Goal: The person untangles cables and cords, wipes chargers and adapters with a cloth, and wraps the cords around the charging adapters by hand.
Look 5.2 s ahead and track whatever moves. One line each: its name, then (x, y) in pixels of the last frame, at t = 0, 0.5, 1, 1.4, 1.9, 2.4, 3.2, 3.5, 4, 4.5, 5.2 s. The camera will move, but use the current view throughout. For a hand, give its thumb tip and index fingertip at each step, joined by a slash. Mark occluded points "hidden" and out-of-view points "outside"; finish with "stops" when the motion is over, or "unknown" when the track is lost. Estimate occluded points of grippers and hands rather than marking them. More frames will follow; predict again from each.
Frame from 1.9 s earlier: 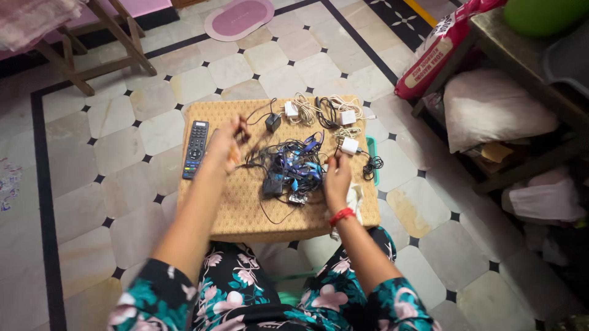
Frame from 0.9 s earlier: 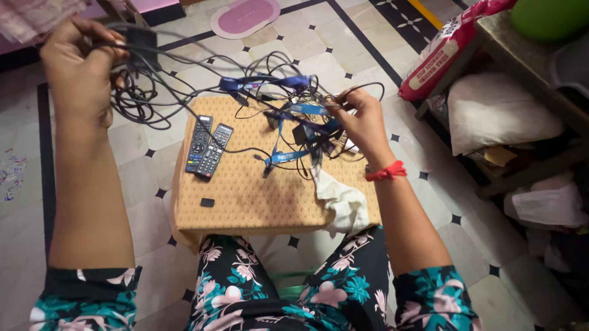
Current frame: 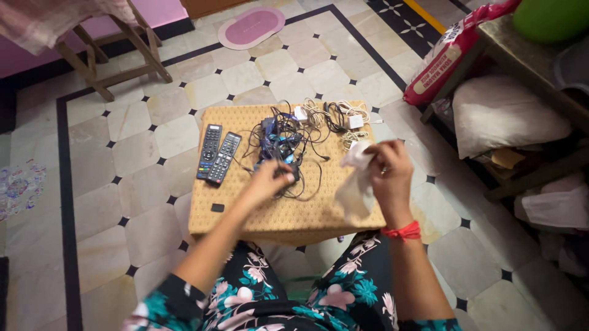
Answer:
tangled bunch of black cables, adapters and blue lanyards: (279, 147) (278, 159) (273, 145) (275, 110) (261, 85) (263, 94) (280, 161) (280, 161) (283, 160) (281, 161) (286, 159)
white cloth: (356, 182) (393, 182) stops
left hand: (291, 177)/(288, 170) (240, 151)/(219, 146) (228, 118)/(230, 119) (205, 90)/(205, 84) unknown
right hand: (375, 166)/(368, 156) (311, 154)/(323, 139) (314, 135)/(317, 132) (340, 106)/(345, 105) (323, 53)/(324, 63) (297, 76)/(303, 79) (313, 198)/(299, 168) (357, 137)/(356, 126) (321, 136)/(314, 133) (312, 139)/(314, 142) (306, 115)/(309, 126)

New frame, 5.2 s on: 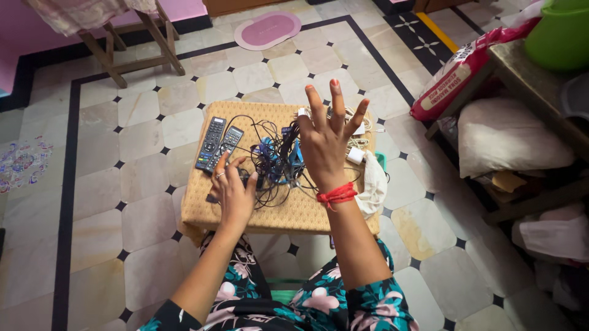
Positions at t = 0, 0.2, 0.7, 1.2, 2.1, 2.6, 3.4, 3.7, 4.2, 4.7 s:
tangled bunch of black cables, adapters and blue lanyards: (276, 158) (278, 157) (274, 171) (266, 176) (273, 170) (280, 167) (287, 165) (286, 168) (281, 168) (279, 179)
left hand: (258, 175)/(244, 159) (276, 170)/(260, 155) (273, 165)/(265, 158) (262, 166)/(266, 165) (247, 140)/(252, 137) (258, 145)/(263, 142) (286, 170)/(276, 160) (287, 162)/(279, 157) (255, 133)/(254, 132) (282, 143)/(280, 139)
right hand: (302, 117)/(304, 129) (296, 120)/(298, 131) (298, 137)/(305, 135) (282, 156)/(284, 153) (344, 131)/(342, 133) (344, 148)/(348, 147) (307, 145)/(301, 135) (317, 144)/(310, 137) (350, 150)/(346, 152) (292, 162)/(294, 152)

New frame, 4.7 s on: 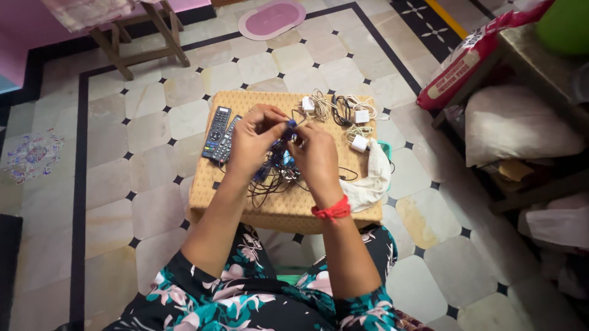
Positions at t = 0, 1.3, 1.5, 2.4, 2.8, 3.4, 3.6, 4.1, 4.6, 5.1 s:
tangled bunch of black cables, adapters and blue lanyards: (281, 161) (265, 154) (266, 153) (272, 155) (270, 150) (271, 153) (271, 151) (271, 154) (260, 152) (264, 153)
left hand: (283, 126)/(282, 121) (233, 135)/(232, 136) (232, 137)/(231, 137) (265, 146)/(262, 135) (266, 130)/(262, 129) (258, 123)/(256, 124) (267, 127)/(258, 118) (279, 149)/(275, 144) (244, 127)/(241, 125) (247, 126)/(246, 125)
right hand: (293, 145)/(295, 135) (395, 144)/(394, 144) (414, 152)/(410, 153) (301, 146)/(300, 139) (279, 144)/(284, 143) (297, 142)/(300, 142) (302, 137)/(303, 134) (318, 124)/(316, 121) (464, 120)/(464, 112) (285, 137)/(285, 124)

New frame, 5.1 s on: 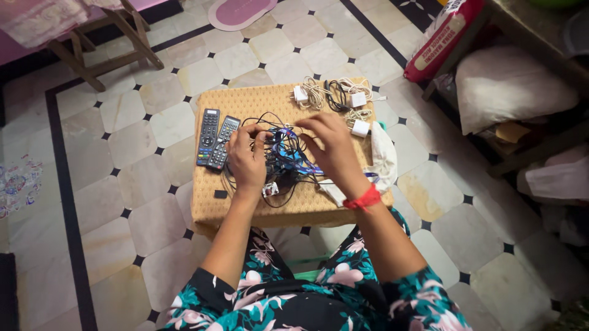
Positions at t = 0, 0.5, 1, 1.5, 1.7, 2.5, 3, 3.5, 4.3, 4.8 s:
tangled bunch of black cables, adapters and blue lanyards: (285, 158) (292, 161) (291, 165) (284, 152) (292, 150) (274, 153) (277, 152) (279, 154) (282, 158) (284, 153)
white cloth: (382, 170) (382, 170) (382, 170) (382, 170) (382, 170) (354, 172) (349, 164) stops
left hand: (263, 132)/(261, 131) (283, 159)/(275, 157) (281, 155)/(275, 151) (252, 116)/(260, 132) (251, 115)/(257, 131) (238, 117)/(250, 122) (255, 130)/(259, 149) (261, 126)/(261, 134) (229, 132)/(237, 142) (148, 125)/(170, 113)
right hand: (304, 139)/(304, 126) (313, 101)/(313, 99) (420, 41)/(419, 42) (300, 149)/(309, 130) (305, 135)/(308, 126) (366, 152)/(366, 147) (292, 132)/(292, 114) (286, 133)/(288, 126) (308, 136)/(309, 133) (353, 113)/(353, 110)

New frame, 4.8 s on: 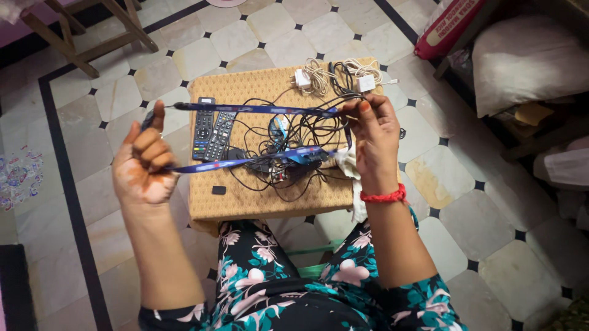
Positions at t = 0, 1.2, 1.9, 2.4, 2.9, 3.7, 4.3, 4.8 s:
tangled bunch of black cables, adapters and blue lanyards: (287, 152) (292, 153) (286, 143) (285, 138) (290, 133) (299, 133) (298, 136) (292, 130)
left hand: (131, 124)/(156, 109) (282, 127)/(285, 125) (248, 108)/(252, 105) (237, 169)/(233, 154) (240, 173)/(234, 145) (279, 156)/(264, 126) (246, 153)/(250, 149) (238, 87)/(242, 92)
right hand: (366, 104)/(365, 101) (310, 136)/(320, 131) (326, 117)/(331, 107) (280, 183)/(282, 164) (332, 130)/(332, 128) (347, 122)/(349, 109) (346, 142)/(352, 145) (289, 163)/(281, 150)

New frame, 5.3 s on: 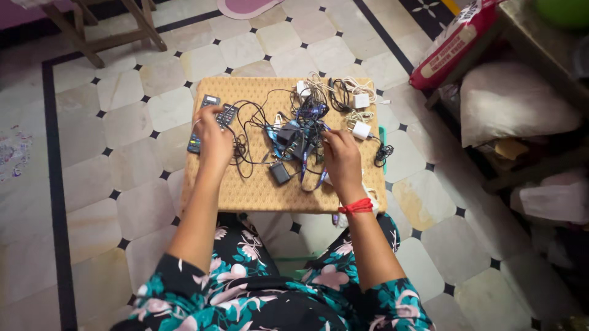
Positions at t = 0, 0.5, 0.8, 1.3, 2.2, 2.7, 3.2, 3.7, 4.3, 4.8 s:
tangled bunch of black cables, adapters and blue lanyards: (294, 136) (293, 133) (302, 141) (299, 133) (284, 144) (290, 146) (287, 146) (288, 151) (272, 150) (267, 152)
left hand: (228, 129)/(219, 110) (266, 152)/(265, 142) (282, 143)/(282, 140) (287, 98)/(283, 94) (221, 26)/(239, 28) (278, 145)/(278, 127) (279, 150)/(278, 136) (279, 151)/(282, 139) (252, 129)/(252, 127) (193, 96)/(197, 98)
right hand: (324, 145)/(322, 134) (278, 162)/(285, 160) (316, 164)/(319, 160) (321, 141)/(320, 135) (301, 125)/(299, 119) (342, 77)/(330, 76) (340, 98)/(335, 97) (282, 150)/(281, 141) (285, 129)/(283, 125) (361, 90)/(366, 87)

